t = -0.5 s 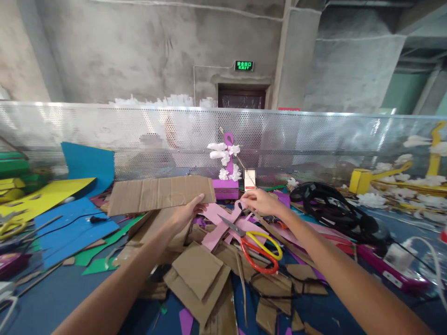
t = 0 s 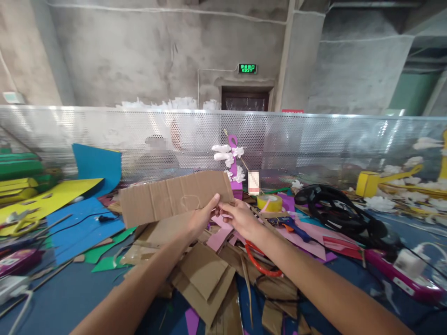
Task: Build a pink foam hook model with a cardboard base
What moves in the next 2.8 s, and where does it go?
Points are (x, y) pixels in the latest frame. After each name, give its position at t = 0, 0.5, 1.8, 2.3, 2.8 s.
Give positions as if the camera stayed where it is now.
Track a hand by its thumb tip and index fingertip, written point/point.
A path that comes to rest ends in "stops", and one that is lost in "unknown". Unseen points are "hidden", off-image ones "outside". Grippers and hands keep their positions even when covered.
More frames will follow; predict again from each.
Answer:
long cardboard strip with white markings: (177, 197) (217, 200) (217, 233) (233, 239) (233, 240)
scissors with orange and yellow handles: (257, 250) (257, 250) (260, 218) (260, 221) (259, 226)
right hand: (217, 204)/(220, 206) (249, 176)/(255, 181) (251, 219)/(256, 220) unknown

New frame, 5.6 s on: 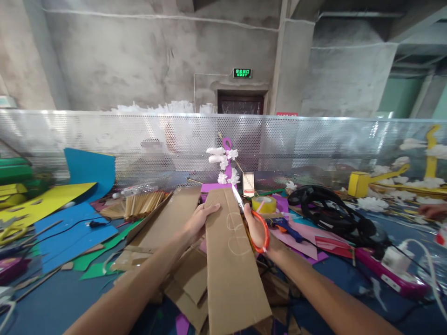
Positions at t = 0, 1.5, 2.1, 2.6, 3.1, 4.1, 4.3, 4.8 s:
long cardboard strip with white markings: (232, 253) (222, 210) (242, 185) (251, 187) (281, 175) (224, 196) (213, 188) (214, 188)
small cardboard square: (191, 276) (191, 276) (191, 276) (183, 258) (166, 249) hidden hidden hidden
larger cardboard square: (189, 300) (189, 300) (189, 300) (179, 282) (161, 268) hidden hidden hidden
pink foam sheet piece: hidden (211, 229) (211, 229) (211, 223) (201, 221) hidden hidden hidden
left hand: (222, 205)/(223, 205) (200, 193)/(196, 193) (209, 248)/(214, 234) (200, 233)/(204, 232) (180, 230)/(184, 227) (218, 205)/(218, 200) (209, 199)/(209, 193) (210, 199)/(209, 195)

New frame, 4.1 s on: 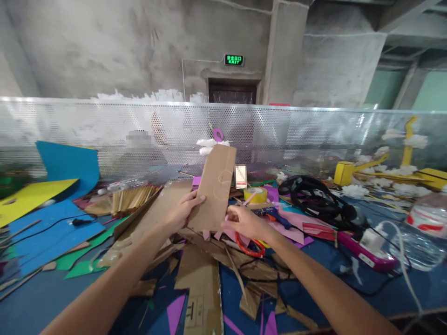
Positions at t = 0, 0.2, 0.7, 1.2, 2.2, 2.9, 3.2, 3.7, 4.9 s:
long cardboard strip with white markings: (214, 189) (203, 181) (203, 181) (238, 182) (245, 208) stops
white marking pencil: hidden hidden (240, 195) (242, 188) (238, 199) (227, 200) (226, 201) (226, 201) (231, 203)
left hand: (208, 198)/(209, 193) (199, 192)/(199, 187) (200, 192)/(199, 188) (210, 197)/(209, 188) (215, 212)/(215, 206) (217, 217)/(217, 210) stops

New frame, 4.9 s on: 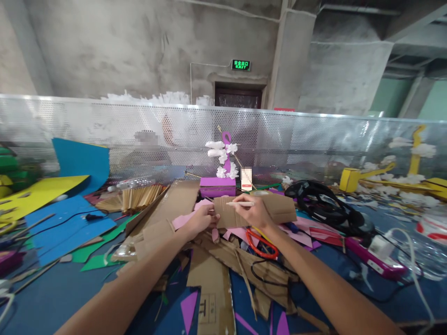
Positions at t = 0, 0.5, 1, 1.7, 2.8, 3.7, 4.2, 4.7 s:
right hand: (236, 205)/(234, 204) (242, 202)/(241, 201) (242, 201)/(240, 200) (242, 205)/(242, 205) (233, 214)/(232, 214) (237, 210)/(232, 209) (241, 209)/(240, 211) (241, 212)/(241, 215)

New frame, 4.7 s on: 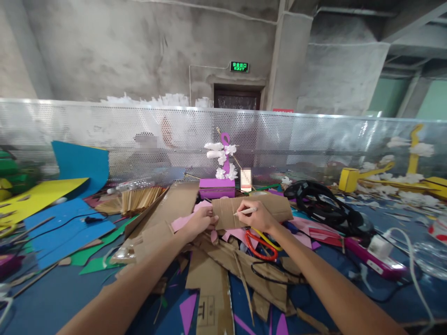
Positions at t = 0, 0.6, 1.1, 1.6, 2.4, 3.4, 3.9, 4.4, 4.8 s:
white marking pencil: (244, 212) (238, 213) (236, 215) (243, 209) (236, 214) (243, 212) (246, 206) (247, 202) (245, 201)
right hand: (240, 214)/(240, 216) (236, 216)/(233, 215) (234, 219)/(231, 218) (240, 211)/(240, 212) (234, 218)/(232, 218) (241, 214)/(241, 216) (244, 208)/(243, 209) (243, 202)/(242, 202) (241, 202)/(239, 201)

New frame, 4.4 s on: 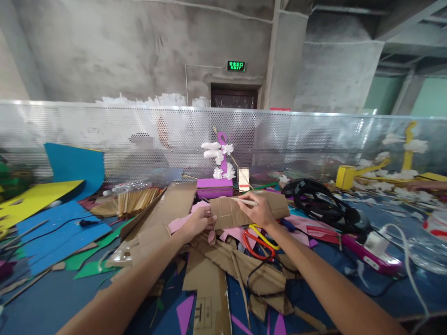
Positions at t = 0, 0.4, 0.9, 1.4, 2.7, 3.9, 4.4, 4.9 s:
white marking pencil: (244, 201) (242, 201) (244, 202) (246, 203) (242, 211) (246, 204) (247, 204) (247, 197)
right hand: (240, 202)/(239, 202) (238, 201)/(236, 201) (241, 204)/(240, 204) (244, 205)/(246, 207) (238, 213)/(239, 215) (243, 205)/(245, 207) (243, 206)/(245, 208) (243, 199)/(244, 200)

